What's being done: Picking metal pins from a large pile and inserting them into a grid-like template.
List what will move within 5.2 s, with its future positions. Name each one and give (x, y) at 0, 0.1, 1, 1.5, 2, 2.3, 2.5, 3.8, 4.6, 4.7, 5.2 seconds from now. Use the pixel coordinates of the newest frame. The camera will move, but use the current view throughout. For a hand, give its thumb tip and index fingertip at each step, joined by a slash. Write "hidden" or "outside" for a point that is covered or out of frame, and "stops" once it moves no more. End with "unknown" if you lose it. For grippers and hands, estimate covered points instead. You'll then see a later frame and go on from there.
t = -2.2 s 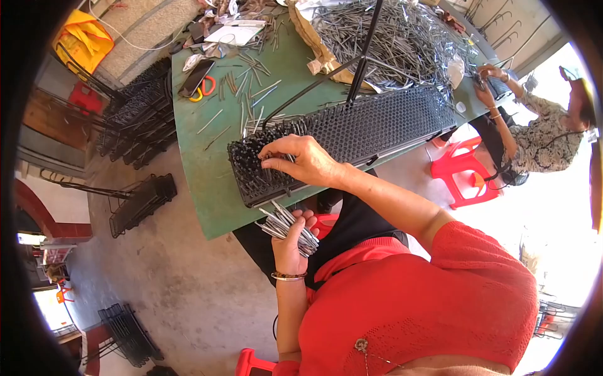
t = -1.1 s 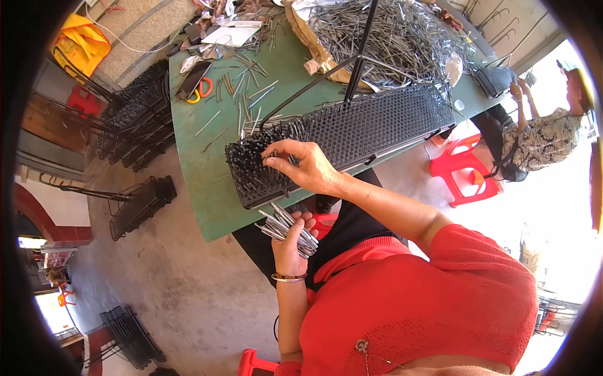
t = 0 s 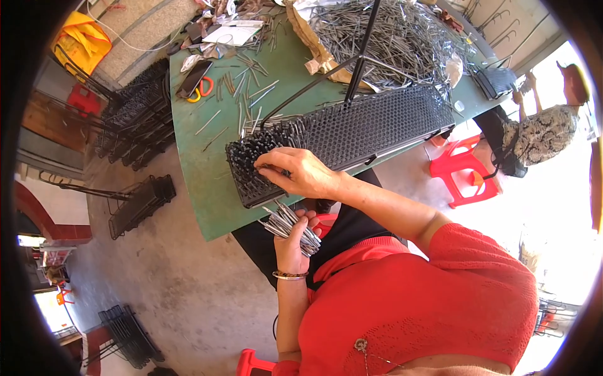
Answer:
bundle of metal pins: (291, 228) (291, 229) (298, 228) (285, 232) (279, 234) (274, 237) (277, 234) (281, 235) (281, 234) (281, 234) (286, 232)
left hand: (304, 220)/(301, 212) (304, 220)/(301, 212) (314, 222)/(313, 214) (297, 224)/(294, 208) (288, 224)/(289, 214) (284, 226)/(284, 216) (289, 227)/(289, 217) (291, 225)/(295, 217) (292, 224)/(296, 214) (291, 224)/(294, 213) (298, 219)/(298, 207)
right hand: (265, 176)/(259, 165) (268, 176)/(262, 165) (268, 177)/(263, 167) (280, 215)/(283, 206) (275, 210)/(277, 208) (270, 198)/(268, 197) (270, 201)/(267, 197) (263, 174)/(256, 164) (269, 193)/(264, 181) (275, 202)/(275, 192) (287, 196)/(293, 201)

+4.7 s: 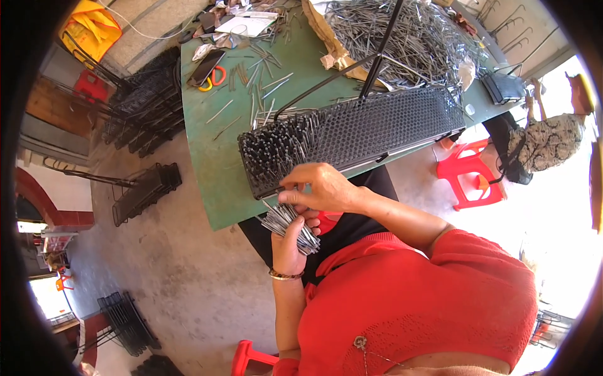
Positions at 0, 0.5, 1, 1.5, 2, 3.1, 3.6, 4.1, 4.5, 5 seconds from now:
bundle of metal pins: (290, 227) (296, 226) (293, 226) (295, 227) (295, 227) (316, 212) (329, 192) (331, 196) (331, 190) (333, 187)
a few metal pins: hidden (303, 192) (287, 153) hidden hidden hidden hidden hidden hidden hidden
left hand: (301, 218)/(304, 207) (308, 213)/(308, 201) (301, 215)/(302, 209) (306, 216)/(307, 210) (308, 216)/(308, 209) (331, 205)/(334, 194) (342, 187)/(346, 181) (342, 190)/(346, 185) (344, 191)/(345, 184) (345, 183)/(344, 172)
right hand: (287, 195)/(287, 185) (298, 189)/(304, 194) (290, 158)/(285, 145) (283, 167)/(279, 154) (281, 175)/(275, 162) (327, 178)/(328, 178) (337, 107)/(337, 99) (324, 122)/(323, 103) (328, 123)/(323, 110) (342, 163)/(348, 166)

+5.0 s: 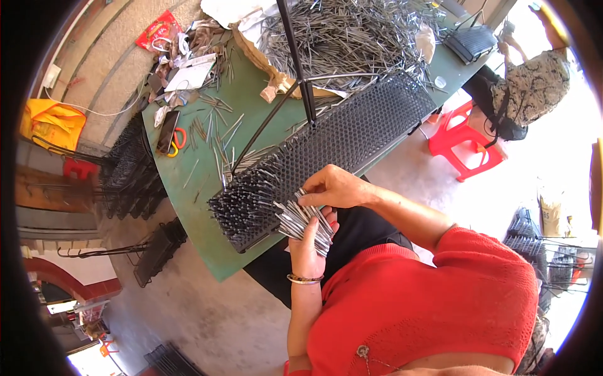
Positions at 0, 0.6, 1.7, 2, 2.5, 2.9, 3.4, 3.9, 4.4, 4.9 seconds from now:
left hand: (315, 218)/(314, 204) (320, 218)/(319, 209) (325, 222)/(323, 211) (326, 223)/(323, 209) (327, 222)/(324, 209) (319, 218)/(314, 204) (323, 212)/(324, 202) (322, 214)/(323, 206) (327, 217)/(327, 207) (323, 212)/(321, 202)
right hand: (304, 202)/(313, 200) (284, 142)/(281, 132) (278, 149)/(271, 144) (277, 155)/(268, 146) (275, 160)/(270, 150) (301, 192)/(305, 185) (297, 135)/(294, 127) (288, 135)/(285, 128) (291, 145)/(279, 133) (305, 184)/(305, 176)

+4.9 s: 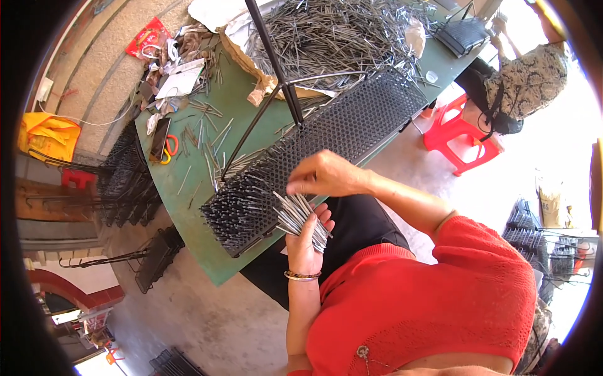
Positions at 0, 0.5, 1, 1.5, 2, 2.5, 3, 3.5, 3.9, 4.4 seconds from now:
right hand: (293, 188)/(293, 179) (288, 151)/(288, 148) (271, 141)/(269, 133) (276, 156)/(266, 145) (292, 200)/(295, 191) (271, 163)/(269, 152) (256, 166)/(254, 156) (260, 180)/(248, 169) (264, 178)/(255, 168) (297, 209)/(303, 203)

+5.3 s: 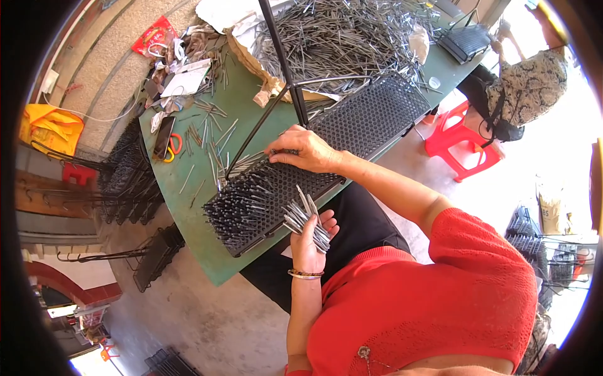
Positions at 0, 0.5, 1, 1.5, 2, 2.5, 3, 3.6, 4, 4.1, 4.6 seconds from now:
a few metal pins: hidden hidden (297, 179) (280, 158) hidden hidden hidden hidden hidden hidden hidden
a few metal pins: hidden hidden hidden hidden hidden hidden (299, 200) (275, 169) hidden hidden hidden
right hand: (275, 162)/(269, 153) (286, 173)/(283, 163) (291, 166)/(291, 161) (276, 153)/(274, 145) (272, 164)/(268, 156) (278, 173)/(269, 165) (294, 200)/(297, 194) (275, 162)/(276, 152) (271, 176)/(268, 165) stops

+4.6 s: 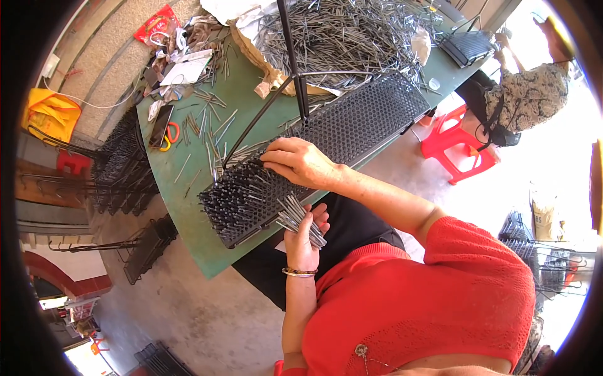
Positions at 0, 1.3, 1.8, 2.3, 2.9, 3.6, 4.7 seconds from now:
right hand: (270, 169)/(267, 159) (272, 165)/(270, 157) (273, 168)/(269, 158) (275, 174)/(263, 166) (272, 172)/(264, 161) (283, 188)/(287, 176) (264, 173)/(259, 161)

